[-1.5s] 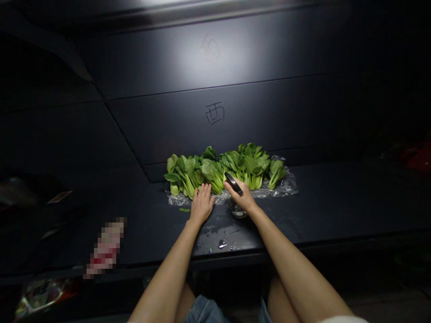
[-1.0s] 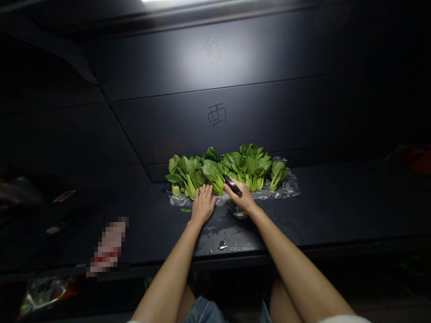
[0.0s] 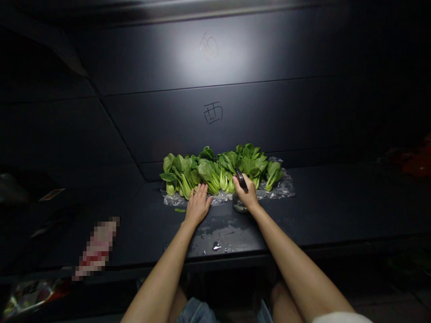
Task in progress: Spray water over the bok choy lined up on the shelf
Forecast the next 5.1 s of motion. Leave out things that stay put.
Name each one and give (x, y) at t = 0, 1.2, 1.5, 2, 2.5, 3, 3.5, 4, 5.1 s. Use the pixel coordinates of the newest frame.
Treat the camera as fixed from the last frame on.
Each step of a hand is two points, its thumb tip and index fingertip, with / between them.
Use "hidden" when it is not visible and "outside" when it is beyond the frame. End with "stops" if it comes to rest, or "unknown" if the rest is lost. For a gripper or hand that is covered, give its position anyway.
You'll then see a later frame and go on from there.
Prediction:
clear spray bottle with black trigger head: (241, 194) (246, 194) (249, 194) (251, 194) (252, 194) (243, 197) (240, 198) (235, 199) (229, 200)
right hand: (234, 177)/(234, 179) (242, 177)/(241, 179) (245, 176)/(244, 179) (248, 175)/(247, 178) (250, 176)/(248, 179) (237, 179)/(236, 181) (231, 181)/(230, 183) (224, 181)/(224, 185) (217, 184)/(217, 186)

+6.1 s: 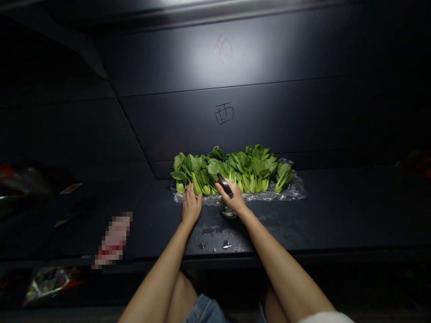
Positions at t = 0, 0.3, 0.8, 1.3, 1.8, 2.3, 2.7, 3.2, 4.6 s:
clear spray bottle with black trigger head: (228, 199) (227, 199) (222, 200) (221, 201) (216, 202) (210, 204) (208, 204) (203, 205) (221, 198)
left hand: (200, 194)/(194, 183) (199, 194)/(195, 184) (197, 195)/(195, 186) (189, 197)/(188, 189) (183, 197)/(184, 189) (180, 197)/(182, 190) (175, 198)/(177, 190) (174, 198)/(176, 190) (178, 197)/(179, 190)
right hand: (217, 184)/(217, 185) (217, 183)/(218, 189) (211, 185)/(212, 189) (209, 187)/(210, 190) (204, 188)/(205, 191) (197, 191)/(198, 192) (195, 191)/(197, 193) (188, 192)/(190, 194) (214, 184)/(213, 185)

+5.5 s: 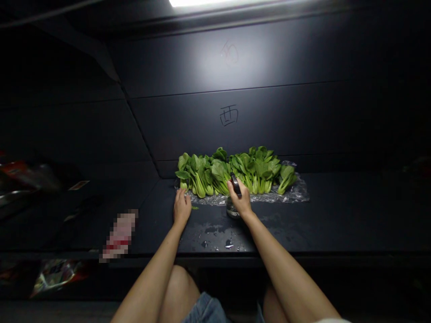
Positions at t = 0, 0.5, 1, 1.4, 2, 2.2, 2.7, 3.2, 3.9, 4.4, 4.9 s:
clear spray bottle with black trigger head: (234, 197) (238, 197) (238, 197) (238, 197) (238, 197) (237, 199) (237, 199) (243, 197) (249, 196) (251, 196) (254, 196)
left hand: (187, 195)/(187, 189) (192, 197)/(193, 194) (195, 206)/(195, 205) (198, 201)/(198, 203) (208, 199)/(210, 200) (208, 199)/(210, 200) (208, 199)/(210, 200) (207, 198)/(209, 199) (207, 198)/(209, 196) (218, 196)/(219, 187) (219, 198)/(220, 188)
right hand: (229, 182)/(228, 185) (233, 180)/(232, 182) (233, 181)/(231, 182) (232, 181)/(231, 182) (232, 181)/(231, 184) (229, 183)/(228, 185) (230, 182)/(229, 185) (238, 180)/(237, 183) (245, 178)/(243, 180) (247, 179)/(245, 180) (250, 179)/(248, 181)

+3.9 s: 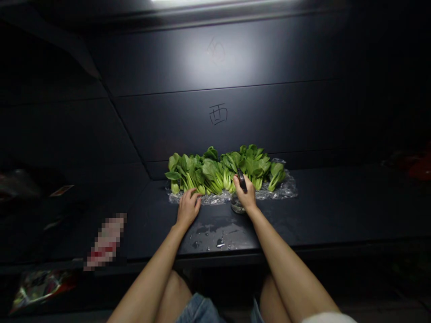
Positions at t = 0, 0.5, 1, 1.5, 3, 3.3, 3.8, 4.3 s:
clear spray bottle with black trigger head: (240, 195) (242, 194) (244, 194) (246, 195) (253, 194) (255, 194) (259, 195) (261, 196)
left hand: (199, 198)/(201, 196) (210, 196)/(211, 187) stops
right hand: (235, 177)/(234, 179) (237, 177)/(236, 179) (240, 177)/(238, 179) (240, 178)/(239, 181) (250, 177)/(248, 180) (252, 177)/(250, 180) (256, 177)/(254, 180) (260, 177)/(257, 179)

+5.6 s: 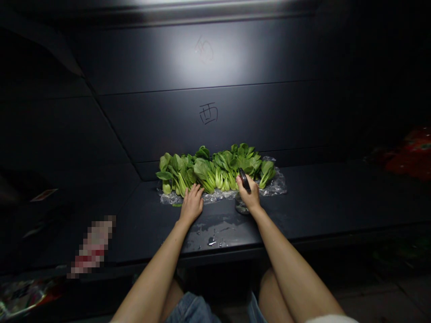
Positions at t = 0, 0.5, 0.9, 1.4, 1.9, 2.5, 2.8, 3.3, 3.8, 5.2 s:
clear spray bottle with black trigger head: (243, 195) (240, 196) (234, 196) (232, 196) (230, 196) (227, 197) (226, 196) (220, 197) (218, 198) (208, 199)
left hand: (201, 198)/(204, 189) (200, 198)/(205, 189) (200, 198)/(204, 189) (200, 198)/(204, 190) (200, 198)/(205, 190) (198, 198)/(204, 190) (193, 196)/(198, 187) (183, 200)/(187, 191) (185, 201)/(187, 190) (183, 199)/(182, 189)
right hand: (238, 177)/(237, 181) (233, 179)/(232, 181) (226, 181)/(225, 183) (224, 180)/(223, 183) (221, 180)/(221, 183) (219, 181)/(218, 183) (218, 180)/(219, 185) (212, 181)/(213, 185) (209, 182)/(209, 185) (199, 185)/(200, 189)

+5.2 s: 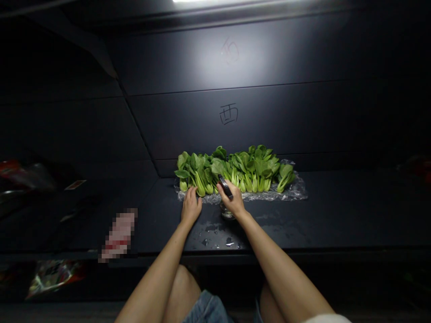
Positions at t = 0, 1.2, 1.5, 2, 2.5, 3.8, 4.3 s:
clear spray bottle with black trigger head: (227, 199) (223, 200) (221, 200) (219, 201) (215, 201) (206, 201) (204, 202)
left hand: (198, 197)/(198, 188) (191, 197)/(191, 189) (191, 198)/(191, 190) (188, 197)/(188, 189) (185, 197)/(185, 189) (178, 199)/(179, 192) (178, 199)/(179, 192)
right hand: (218, 185)/(218, 188) (214, 185)/(214, 188) (213, 185)/(213, 189) (211, 186)/(210, 188) (206, 187)/(205, 188) (194, 189)/(195, 191) (191, 191)/(192, 191)

